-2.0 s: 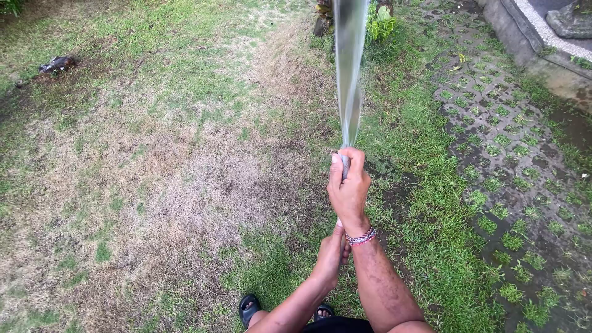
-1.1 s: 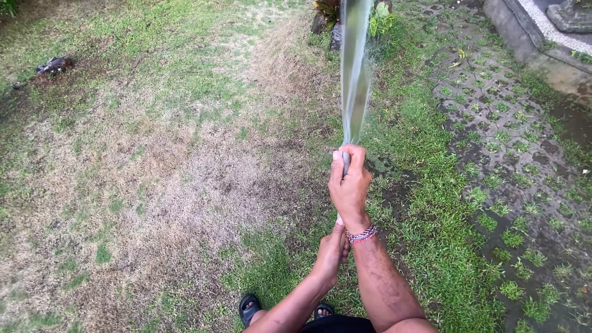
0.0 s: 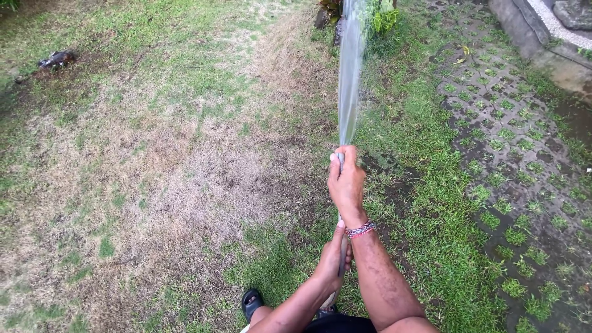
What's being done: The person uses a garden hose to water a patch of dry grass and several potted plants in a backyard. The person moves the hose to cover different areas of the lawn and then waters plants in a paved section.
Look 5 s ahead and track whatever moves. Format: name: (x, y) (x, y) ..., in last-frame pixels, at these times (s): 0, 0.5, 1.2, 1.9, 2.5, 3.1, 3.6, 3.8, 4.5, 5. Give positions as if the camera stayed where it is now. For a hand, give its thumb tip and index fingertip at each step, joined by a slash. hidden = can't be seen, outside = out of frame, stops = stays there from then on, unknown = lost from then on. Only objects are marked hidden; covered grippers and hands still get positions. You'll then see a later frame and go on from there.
right hand: (336, 158)/(338, 155) (321, 162)/(324, 158) (326, 160)/(328, 156) (334, 159)/(336, 155) (332, 160)/(335, 158) (329, 164)/(333, 160) (318, 169)/(320, 166) (321, 170)/(323, 167) (334, 162)/(337, 158) (336, 158)/(340, 153)

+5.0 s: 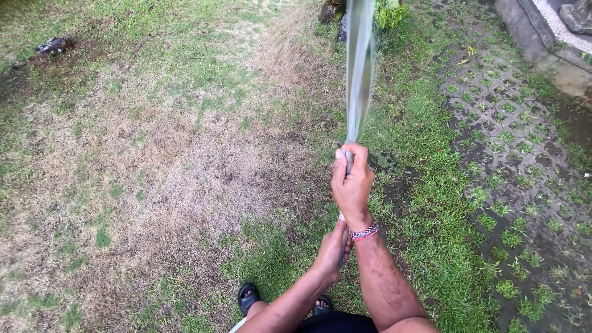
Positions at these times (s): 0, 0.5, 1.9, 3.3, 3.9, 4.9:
pale garden hose: (344, 245) (345, 246) (337, 249) (317, 248) (318, 258) (302, 269)
left hand: (343, 217)/(347, 240) (344, 218)/(347, 242) (332, 222)/(342, 244) (307, 223)/(320, 242) (300, 235)/(319, 228) (271, 241)/(288, 231)
right hand: (341, 154)/(344, 149) (341, 155)/(343, 152) (316, 159)/(318, 155) (274, 166)/(277, 163) (258, 185)/(257, 180) (213, 206)/(210, 200)

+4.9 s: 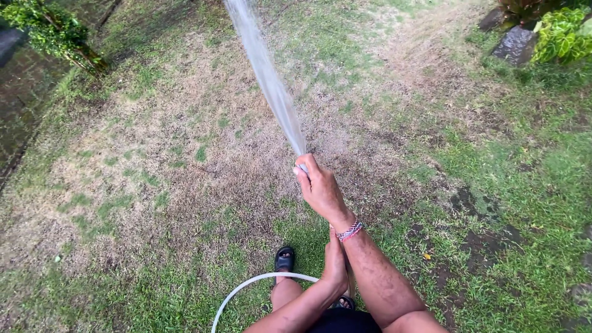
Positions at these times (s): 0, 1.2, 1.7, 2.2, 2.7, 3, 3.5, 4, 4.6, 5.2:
pale garden hose: (349, 268) (322, 187) (301, 152) (274, 130) (274, 119) (282, 113) (286, 114) (274, 109) (265, 114) (256, 118)
left hand: (330, 227)/(350, 227) (326, 191)/(335, 209) (309, 159)/(315, 176) (284, 138)/(290, 155) (281, 127)/(288, 145) (290, 124)/(295, 140) (291, 126)/(299, 140) (279, 121)/(288, 138) (269, 124)/(282, 139) (261, 126)/(278, 140)
right hand: (297, 172)/(298, 166) (302, 129)/(304, 125) (283, 93)/(285, 89) (254, 72)/(258, 69) (253, 69)/(257, 65) (261, 67)/(265, 65) (272, 70)/(273, 67) (258, 67)/(259, 65) (242, 81)/(241, 80) (224, 94)/(224, 93)

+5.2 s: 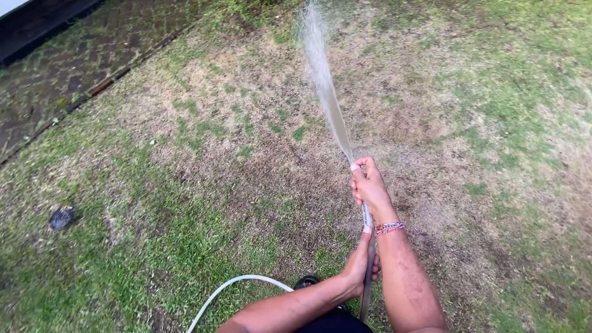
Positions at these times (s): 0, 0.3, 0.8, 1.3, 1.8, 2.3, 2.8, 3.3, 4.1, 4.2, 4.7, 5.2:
pale garden hose: (367, 219) (360, 213) (351, 196) (339, 181) (331, 177) (330, 176) (335, 177) (339, 179) (341, 184) (343, 184) (349, 187) (357, 195)
left hand: (366, 228)/(373, 259) (360, 222)/(371, 249) (351, 205)/(365, 228) (344, 192)/(366, 192) (337, 187)/(355, 185) (335, 184)/(359, 188) (341, 188)/(362, 198) (344, 190)/(353, 214) (344, 193)/(351, 219) (346, 194)/(353, 219) (351, 197)/(357, 221) (359, 205)/(360, 230)
right hand: (353, 167)/(354, 167) (339, 165)/(339, 164) (325, 154)/(322, 155) (301, 152)/(301, 152) (290, 154)/(290, 156) (292, 147)/(290, 147) (302, 138)/(300, 139) (311, 136)/(311, 135) (316, 138)/(317, 138) (319, 138)/(319, 137) (330, 138)/(330, 136) (345, 144)/(347, 143)

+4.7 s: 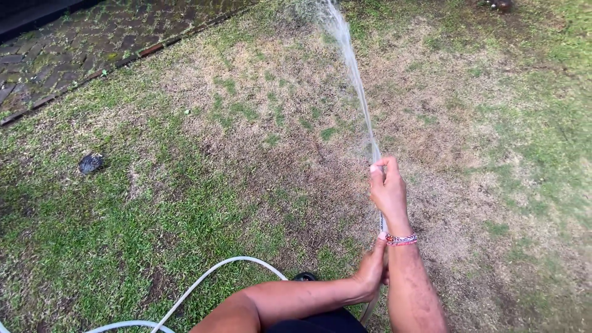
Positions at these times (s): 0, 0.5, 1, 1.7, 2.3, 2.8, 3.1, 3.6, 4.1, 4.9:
pale garden hose: (383, 225) (390, 236) (394, 244) (403, 259) (406, 272) (417, 291) (422, 304) (430, 326) outside (400, 326)
left hand: (381, 234)/(382, 261) (388, 245)/(383, 272) (391, 252)/(387, 279) (397, 266)/(389, 295) (398, 278)/(387, 305) (408, 296)/(393, 319) (413, 308)/(392, 329) (419, 327)/outside (403, 332)/outside (389, 324)/(361, 326)
right hand: (374, 169)/(375, 167) (390, 179)/(392, 178) (401, 186)/(404, 185) (424, 203)/(427, 201) (438, 218)/(441, 218) (460, 239)/(465, 240) (473, 259)/(479, 258) (500, 289)/(504, 292) (500, 316)/(505, 322) outside

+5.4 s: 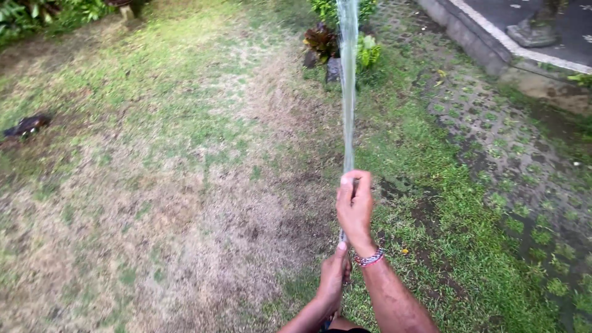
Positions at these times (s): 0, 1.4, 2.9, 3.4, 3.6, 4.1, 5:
pale garden hose: (343, 238) (315, 206) (281, 214) (262, 238) (253, 269) outside outside
left hand: (341, 246)/(345, 269) (314, 217)/(307, 233) (273, 221)/(258, 238) (253, 242)/(234, 254) (245, 271)/(223, 279) outside outside
right hand: (345, 182)/(346, 178) (336, 163)/(336, 160) (317, 189)/(319, 187) (310, 221)/(307, 223) (307, 263)/(304, 265) outside outside

